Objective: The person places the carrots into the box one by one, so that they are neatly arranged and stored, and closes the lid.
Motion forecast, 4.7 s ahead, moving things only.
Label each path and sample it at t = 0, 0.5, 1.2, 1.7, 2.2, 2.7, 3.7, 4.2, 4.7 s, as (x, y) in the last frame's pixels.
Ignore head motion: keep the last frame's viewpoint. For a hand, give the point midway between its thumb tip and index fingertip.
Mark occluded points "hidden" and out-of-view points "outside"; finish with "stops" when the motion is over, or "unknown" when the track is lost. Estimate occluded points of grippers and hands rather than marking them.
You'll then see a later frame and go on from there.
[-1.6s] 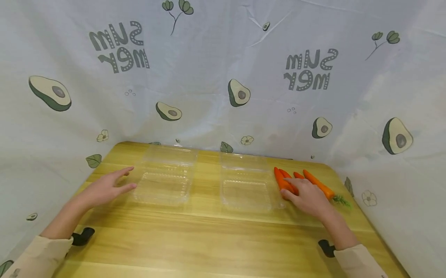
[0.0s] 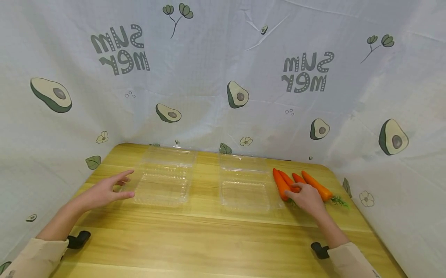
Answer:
orange carrot with green leaves: (281, 185) (281, 185) (281, 183) (280, 180) (281, 180) (284, 177) (279, 168) (270, 164) (258, 160)
right hand: (298, 191) (297, 193) (294, 199) (296, 195) (297, 193) (298, 190) (293, 176) (286, 170) (274, 167)

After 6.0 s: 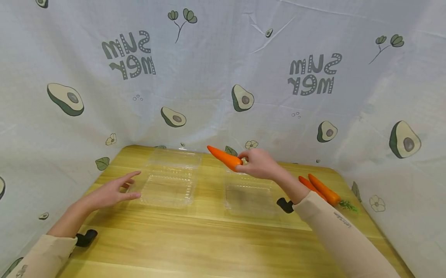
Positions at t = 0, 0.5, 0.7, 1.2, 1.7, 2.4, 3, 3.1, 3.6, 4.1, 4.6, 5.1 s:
orange carrot with green leaves: (227, 159) (213, 161) (207, 161) (194, 164) (185, 167) (176, 172) (170, 178) (170, 178) (167, 181) stops
right hand: (244, 166) (231, 167) (225, 167) (213, 169) (205, 172) (197, 176) (191, 181) (191, 181) (190, 184) (189, 184) (182, 184) (181, 182)

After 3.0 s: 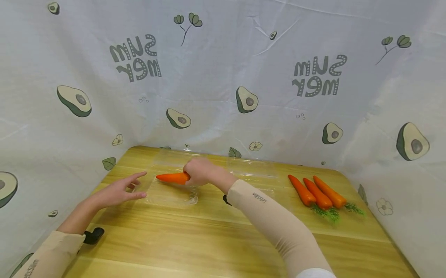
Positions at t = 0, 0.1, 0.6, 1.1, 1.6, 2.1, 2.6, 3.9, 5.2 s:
right hand: (195, 181) (195, 182) (194, 184) (193, 185) (186, 184) (186, 183) (186, 183) (201, 176) (240, 174)

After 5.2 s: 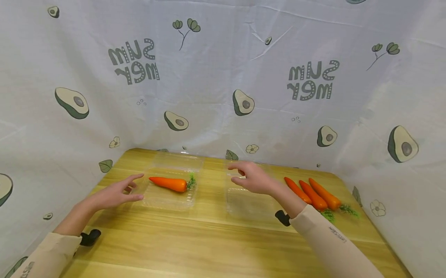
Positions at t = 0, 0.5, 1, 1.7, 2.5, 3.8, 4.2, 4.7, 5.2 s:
right hand: (237, 175) (251, 177) (265, 180) (279, 183) (298, 188) (314, 194) (315, 195) (316, 196) (317, 201)

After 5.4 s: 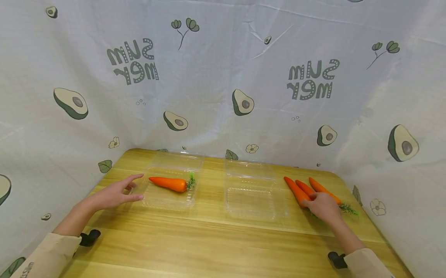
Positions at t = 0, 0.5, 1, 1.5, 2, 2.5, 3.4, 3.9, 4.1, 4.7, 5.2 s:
orange carrot with green leaves: (298, 192) (297, 192) (296, 192) (296, 192) (296, 190) (295, 186) (286, 177) (279, 174) (276, 173) (264, 169) (255, 166)
right hand: (315, 204) (314, 207) (313, 206) (313, 206) (313, 204) (311, 196) (303, 185) (297, 181) (294, 179) (281, 175) (272, 173)

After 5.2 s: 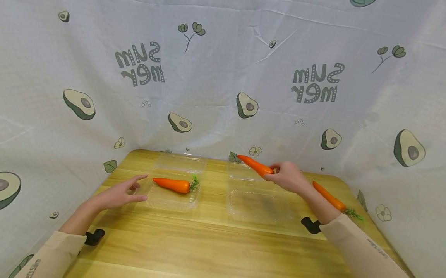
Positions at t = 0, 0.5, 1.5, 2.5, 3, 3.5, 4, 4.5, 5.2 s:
orange carrot with green leaves: (259, 168) (247, 166) (225, 166) (202, 170) (192, 175) (182, 178) (175, 186) (171, 191) (170, 193)
right hand: (275, 175) (264, 173) (243, 174) (220, 176) (210, 179) (200, 182) (196, 190) (194, 193) (192, 198)

